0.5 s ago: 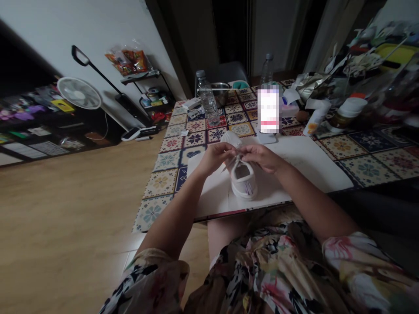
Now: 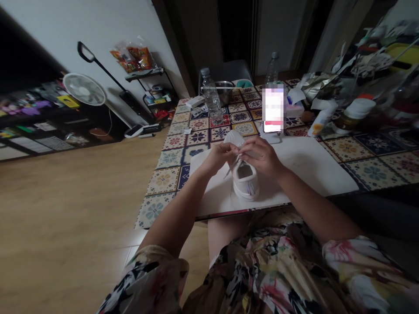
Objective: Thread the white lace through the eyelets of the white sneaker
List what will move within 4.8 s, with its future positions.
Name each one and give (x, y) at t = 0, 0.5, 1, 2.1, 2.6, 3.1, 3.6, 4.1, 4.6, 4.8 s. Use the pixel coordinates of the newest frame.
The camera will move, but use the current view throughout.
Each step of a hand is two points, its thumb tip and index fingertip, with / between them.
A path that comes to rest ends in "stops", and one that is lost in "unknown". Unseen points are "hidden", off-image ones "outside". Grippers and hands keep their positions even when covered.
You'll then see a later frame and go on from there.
left hand: (243, 151)/(238, 155) (237, 152)/(235, 155) (238, 159)/(235, 158) (243, 166)/(238, 164) (225, 147)/(221, 157) (239, 154)/(242, 150) (249, 156)/(241, 156) (245, 152)/(243, 151) (245, 149)/(238, 152) (245, 147)/(238, 151)
right hand: (239, 156)/(240, 155) (244, 170)/(246, 171) (245, 155)/(242, 156) (244, 161)/(243, 162) (264, 145)/(261, 152) (257, 141)/(256, 142) (246, 151)/(246, 157) (245, 153)/(244, 152) (246, 156)/(240, 156) (246, 157)/(239, 157)

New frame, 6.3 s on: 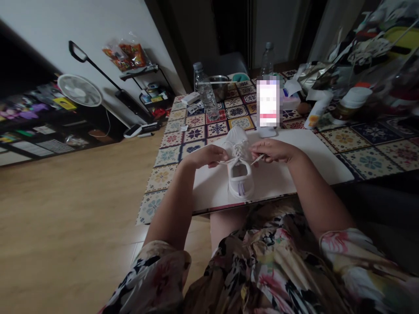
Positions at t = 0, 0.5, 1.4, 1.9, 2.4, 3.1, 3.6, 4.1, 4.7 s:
left hand: (230, 161)/(226, 164) (224, 166)/(222, 164) (239, 156)/(238, 146) (241, 155)/(234, 152) (240, 153)/(238, 150) (238, 152)/(235, 151) (237, 150)/(236, 149) (239, 152)/(238, 149) (239, 149)/(234, 146)
right hand: (245, 150)/(255, 159) (255, 161)/(257, 161) (235, 154)/(238, 150) (238, 146)/(244, 146) (240, 154)/(242, 156) (238, 154)/(237, 155) (239, 157)/(237, 157) (239, 153)/(239, 151) (239, 163)/(243, 163)

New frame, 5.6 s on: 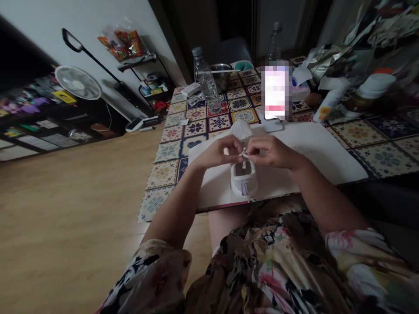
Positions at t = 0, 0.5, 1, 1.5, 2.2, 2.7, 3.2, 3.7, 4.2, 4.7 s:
white shoelace: (244, 157) (247, 156) (243, 158) (244, 158) (244, 146) (250, 153) (246, 146) (242, 143) (244, 145) (243, 147)
left hand: (242, 161)/(239, 154) (240, 160)/(240, 156) (241, 160)/(238, 157) (242, 160)/(237, 157) (219, 138)/(220, 148) (169, 125)/(203, 127) (244, 152)/(242, 144) (248, 144)/(242, 139) (250, 147)/(247, 144) (242, 140)/(239, 141)
right hand: (247, 160)/(253, 161) (247, 150)/(251, 152) (249, 160)/(247, 157) (248, 162)/(248, 159) (258, 144)/(258, 146) (326, 113)/(298, 118) (251, 134)/(256, 135) (244, 143)/(244, 146) (245, 137)/(259, 127) (244, 147)/(247, 149)

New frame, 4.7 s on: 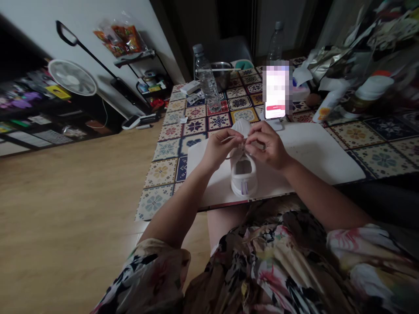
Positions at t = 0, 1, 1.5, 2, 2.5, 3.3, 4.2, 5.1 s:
white shoelace: (244, 147) (244, 152) (243, 153) (247, 155) (243, 151) (243, 152) (240, 153) (239, 147)
left hand: (243, 139)/(240, 140) (224, 138)/(218, 141) (231, 161)/(226, 164) (228, 159)/(225, 160) (239, 154)/(236, 153) (246, 154)/(237, 150) (244, 148)/(239, 147) (239, 146)/(234, 146)
right hand: (245, 146)/(248, 148) (278, 124)/(288, 132) (251, 155)/(257, 158) (260, 161)/(263, 161) (249, 143)/(246, 142) (242, 142)/(248, 142) (240, 152)/(244, 150) (247, 165)/(250, 161)

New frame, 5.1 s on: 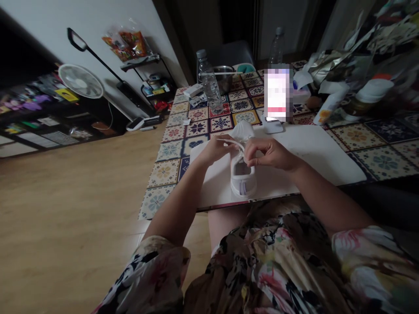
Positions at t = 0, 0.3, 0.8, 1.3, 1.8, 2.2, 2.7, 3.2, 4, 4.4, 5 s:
white shoelace: (240, 148) (244, 153) (253, 146) (243, 157) (249, 151) (248, 145) (247, 149) (244, 146) (243, 147) (245, 149) (244, 152)
left hand: (240, 147)/(235, 147) (240, 158)/(236, 155) (242, 163)/(240, 158) (244, 161)/(238, 160) (192, 119)/(206, 133) (243, 151)/(246, 138) (250, 152)/(245, 146) (249, 150)/(242, 149) (245, 142)/(240, 143) (245, 146)/(240, 144) (223, 130)/(218, 136)
right hand: (247, 166)/(251, 161) (245, 154)/(252, 152) (296, 125)/(280, 142) (245, 160)/(246, 159) (283, 112)/(279, 122) (251, 137)/(254, 141) (243, 146)/(251, 154) (247, 142)/(251, 153) (245, 150)/(244, 145) (245, 148)/(243, 149) (287, 124)/(282, 135)

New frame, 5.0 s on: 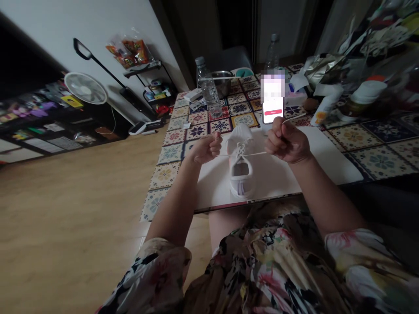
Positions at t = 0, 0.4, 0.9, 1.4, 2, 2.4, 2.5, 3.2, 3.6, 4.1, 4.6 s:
white shoelace: (242, 154) (242, 155) (240, 154) (238, 153) (229, 147) (232, 145) (233, 144) (234, 144) (232, 146) (230, 149) (231, 150)
left hand: (222, 133)/(216, 139) (233, 154)/(229, 157) (234, 154)/(228, 166) (228, 164)/(226, 157) (219, 145)/(222, 147) (230, 147)/(230, 146) (231, 148)/(229, 145) (235, 149)/(229, 144) stops
right hand: (281, 127)/(278, 137) (266, 159)/(271, 169) (260, 147)/(265, 169) (248, 162)/(256, 163) (236, 139)/(240, 142) (234, 139)/(234, 137) (232, 140)/(234, 137) (233, 136)/(237, 139) (231, 139)/(236, 141) (230, 145)/(233, 143) (230, 145)/(232, 146)

